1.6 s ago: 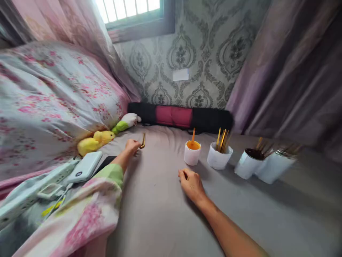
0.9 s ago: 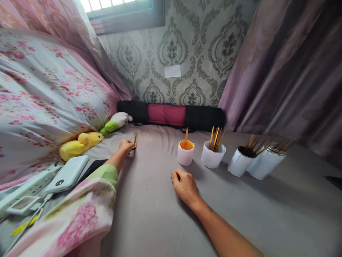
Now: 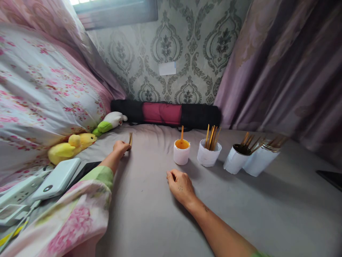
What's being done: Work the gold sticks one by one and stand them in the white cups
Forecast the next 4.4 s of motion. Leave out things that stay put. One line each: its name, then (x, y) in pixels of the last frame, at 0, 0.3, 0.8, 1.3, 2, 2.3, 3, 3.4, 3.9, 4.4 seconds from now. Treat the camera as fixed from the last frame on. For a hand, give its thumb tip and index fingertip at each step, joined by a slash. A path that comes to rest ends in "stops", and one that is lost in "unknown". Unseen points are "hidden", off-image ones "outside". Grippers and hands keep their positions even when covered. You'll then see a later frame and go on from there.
thin gold stick: hidden hidden hidden (130, 140) (132, 140) (133, 142) (142, 148) (146, 150) (153, 154) (157, 152)
left hand: (130, 148)/(128, 148) (130, 147)/(128, 147) (130, 145)/(127, 146) (133, 141)/(131, 142) (136, 144)/(136, 144) (140, 146)/(140, 146) (150, 155)/(152, 154) (156, 161)/(158, 159) (163, 171)/(165, 167) (164, 175)/(168, 171)
right hand: (169, 172)/(168, 181) (169, 172)/(168, 181) (169, 172)/(168, 180) (169, 172)/(169, 180) (169, 172)/(169, 180) (170, 172)/(169, 181) (169, 171)/(169, 179) (171, 169)/(169, 175) stops

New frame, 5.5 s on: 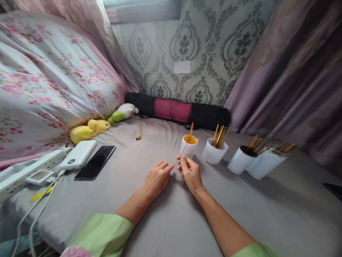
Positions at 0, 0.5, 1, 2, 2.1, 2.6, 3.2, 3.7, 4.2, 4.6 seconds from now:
thin gold stick: (181, 153) (184, 156) (185, 156) (188, 155) (189, 155) (189, 155) (187, 158) (187, 160) (188, 160) (189, 158)
right hand: (182, 158)/(176, 160) (180, 158)/(176, 160) (180, 158)/(176, 160) (183, 157)/(180, 160) (183, 157)/(180, 160) (183, 157)/(180, 160) (185, 156)/(182, 159) (195, 151)/(190, 154) (207, 146)/(202, 149) (209, 144)/(205, 148)

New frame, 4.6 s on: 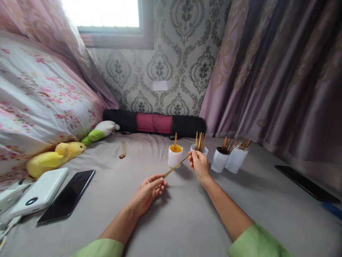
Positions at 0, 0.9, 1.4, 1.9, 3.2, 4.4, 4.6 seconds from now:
thin gold stick: (177, 166) (188, 141) (187, 138) (185, 138) (179, 141) stops
left hand: (165, 179)/(164, 176) (160, 175)/(162, 174) stops
right hand: (192, 149)/(189, 153) (203, 122)/(200, 128) (199, 120)/(197, 125) (190, 123)/(188, 127) (180, 133)/(178, 137) (179, 135)/(176, 139) (180, 136)/(177, 139)

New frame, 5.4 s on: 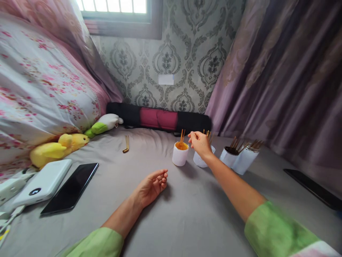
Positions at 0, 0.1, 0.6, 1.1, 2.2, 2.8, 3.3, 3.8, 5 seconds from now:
left hand: (165, 172)/(167, 171) (165, 172)/(167, 171) (164, 171)/(166, 170) (163, 171)/(165, 170) (139, 152)/(135, 152) unknown
right hand: (191, 132)/(188, 137) (191, 134)/(188, 139) (181, 157)/(178, 163) (179, 166)/(175, 172) (178, 168)/(174, 173) stops

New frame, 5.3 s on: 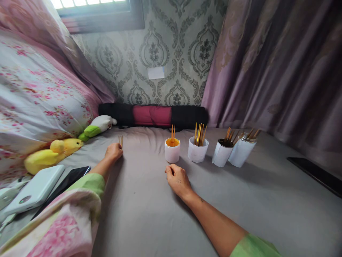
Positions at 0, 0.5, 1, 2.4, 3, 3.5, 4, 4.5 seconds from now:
thin gold stick: (122, 142) (122, 142) (122, 142) hidden (128, 145) (134, 148) (142, 151) (148, 151)

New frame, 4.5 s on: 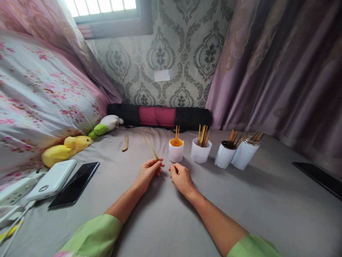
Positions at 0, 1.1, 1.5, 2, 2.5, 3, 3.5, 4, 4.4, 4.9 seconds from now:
thin gold stick: (153, 150) (165, 149) (172, 151) (176, 159) (177, 162) (177, 162) (178, 161) stops
left hand: (163, 162)/(164, 160) (166, 172)/(171, 169) (166, 175)/(172, 173) (167, 178)/(173, 174) (166, 178)/(172, 174) (167, 177)/(173, 175) (172, 175)/(176, 176) (175, 174)/(175, 173) (171, 173)/(172, 173) (170, 174)/(172, 174)
right hand: (172, 165)/(169, 171) (173, 163)/(170, 168) (175, 161)/(172, 165) (176, 159)/(173, 164) (177, 158)/(173, 163) (175, 159)/(173, 163) (177, 159)/(174, 163) stops

